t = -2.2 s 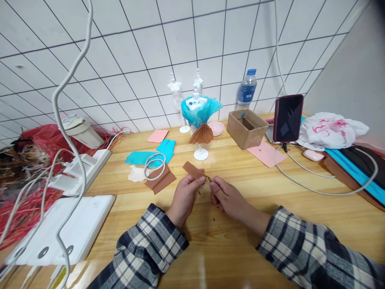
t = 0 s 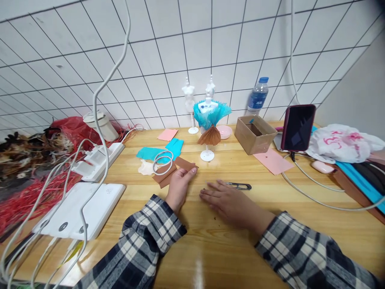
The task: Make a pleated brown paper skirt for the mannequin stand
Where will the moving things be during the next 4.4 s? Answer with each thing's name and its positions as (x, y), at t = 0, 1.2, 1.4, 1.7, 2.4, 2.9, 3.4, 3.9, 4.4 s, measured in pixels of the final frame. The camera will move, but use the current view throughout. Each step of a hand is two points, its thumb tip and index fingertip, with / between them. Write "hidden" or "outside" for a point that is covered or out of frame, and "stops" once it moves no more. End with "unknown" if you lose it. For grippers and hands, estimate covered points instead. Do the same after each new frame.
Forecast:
brown crepe paper piece: (185, 165) (223, 179) (218, 176) (217, 178) (217, 177) (228, 200) (216, 195) (211, 187) (205, 179)
left hand: (197, 169)/(197, 167) (204, 175)/(209, 175) (222, 194)/(217, 183) (213, 181)/(213, 179) (187, 166)/(186, 171) (223, 211)/(223, 196) (214, 198)/(215, 191) (210, 192)/(214, 187) (205, 182)/(206, 183)
right hand: (212, 201)/(202, 193) (222, 177)/(222, 182) (218, 182)/(219, 185) (225, 177)/(224, 183) (238, 169)/(231, 168) (229, 183)/(227, 189) (227, 178)/(226, 181) (232, 173)/(230, 176) (236, 188)/(238, 189)

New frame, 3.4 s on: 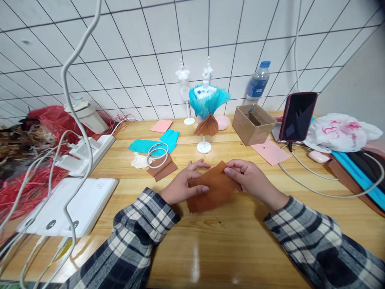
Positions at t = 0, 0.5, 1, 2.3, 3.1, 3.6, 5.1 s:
brown crepe paper piece: (213, 188) (208, 179) (201, 171) (203, 171) (204, 171) (203, 172) (200, 172)
small black thread snips: (235, 178) (235, 178) (229, 180) (213, 181) (213, 182) (212, 181) (235, 168)
left hand: (211, 190)/(212, 184) (207, 185)/(211, 180) (202, 174)/(203, 176) (204, 172)/(204, 175) (205, 173)/(204, 178) (205, 172)/(202, 179) (197, 171)/(194, 173)
right hand: (224, 170)/(223, 173) (230, 165)/(228, 168) (233, 180)/(235, 180) (216, 181)/(218, 193) (215, 184)/(220, 195) (215, 183)/(220, 195) (231, 171)/(232, 171)

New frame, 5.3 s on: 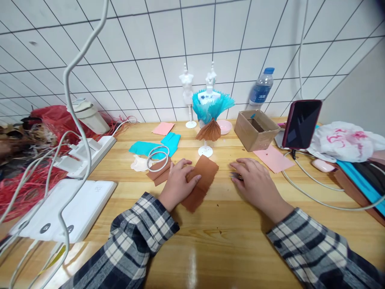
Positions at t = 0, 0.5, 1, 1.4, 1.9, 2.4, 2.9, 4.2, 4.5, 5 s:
brown crepe paper piece: (200, 182) (211, 188) (212, 190) (215, 188) (205, 175) (211, 174) (208, 172) (210, 173) stops
small black thread snips: (236, 176) (247, 178) stops
left hand: (198, 176)/(196, 172) (200, 181)/(199, 158) (205, 197)/(215, 174) (217, 199)/(216, 192) (214, 205)/(211, 201) (213, 201)/(212, 201) (214, 197)/(215, 197) (211, 194)/(213, 195) stops
right hand: (234, 176)/(231, 168) (220, 192)/(216, 188) (222, 181)/(218, 181) (240, 170)/(234, 161) (220, 199)/(211, 172) (220, 198)/(210, 176) (221, 198)/(209, 178) (220, 194)/(210, 179) (220, 195)/(212, 180) (218, 193)/(211, 182)

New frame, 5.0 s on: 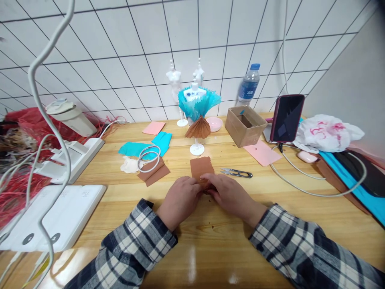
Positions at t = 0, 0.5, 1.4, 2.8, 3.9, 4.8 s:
brown crepe paper piece: (202, 171) (203, 173) (203, 174) (202, 178) (206, 184) (205, 187)
left hand: (203, 191)/(206, 191) (203, 191)/(204, 192) (203, 191)/(206, 192) (202, 190)/(206, 190) (203, 190)/(206, 190) (198, 188)/(198, 191)

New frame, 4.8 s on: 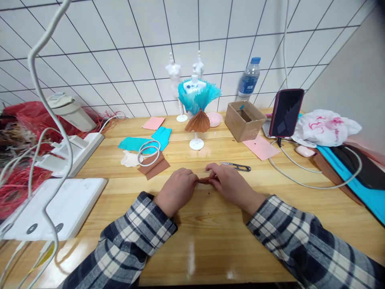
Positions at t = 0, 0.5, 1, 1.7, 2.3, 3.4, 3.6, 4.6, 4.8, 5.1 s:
brown crepe paper piece: (204, 181) (209, 180) (209, 180) (206, 171) (197, 191) (198, 172) (196, 172) (203, 178) stops
left hand: (197, 181)/(197, 184) (202, 182)/(203, 184) (204, 183)/(205, 184) (207, 175)/(208, 171) (204, 177)/(194, 154) (201, 175)/(200, 178) (198, 174)/(198, 178) (206, 180)/(207, 185) stops
right hand: (212, 180)/(206, 173) (206, 183)/(207, 154) (209, 182)/(206, 154) (207, 172)/(225, 145) (208, 180)/(217, 148) (220, 165)/(219, 161) (210, 175)/(207, 174) (205, 178)/(207, 170) stops

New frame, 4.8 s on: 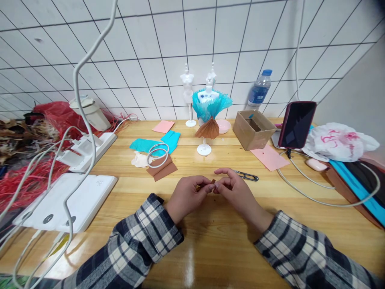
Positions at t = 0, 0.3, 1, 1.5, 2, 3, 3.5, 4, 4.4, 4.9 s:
brown crepe paper piece: (212, 182) (211, 181) (208, 177) (214, 196) (210, 181) (199, 206) (205, 197) (209, 191) stops
left hand: (213, 186)/(215, 190) (213, 184)/(214, 189) (208, 179)/(209, 182) (209, 199)/(213, 202) (211, 183)/(211, 188) (213, 192)/(209, 205) (204, 175)/(210, 190) (211, 178)/(209, 187) (212, 182)/(210, 183) (209, 176)/(211, 179)
right hand: (214, 184)/(216, 174) (213, 184)/(214, 175) (212, 185)/(215, 187) (221, 189)/(217, 193) (215, 187)/(213, 188) (213, 193)/(212, 190) (220, 184)/(217, 186) (214, 187)/(213, 179) (217, 188)/(214, 178) (217, 185)/(215, 175)

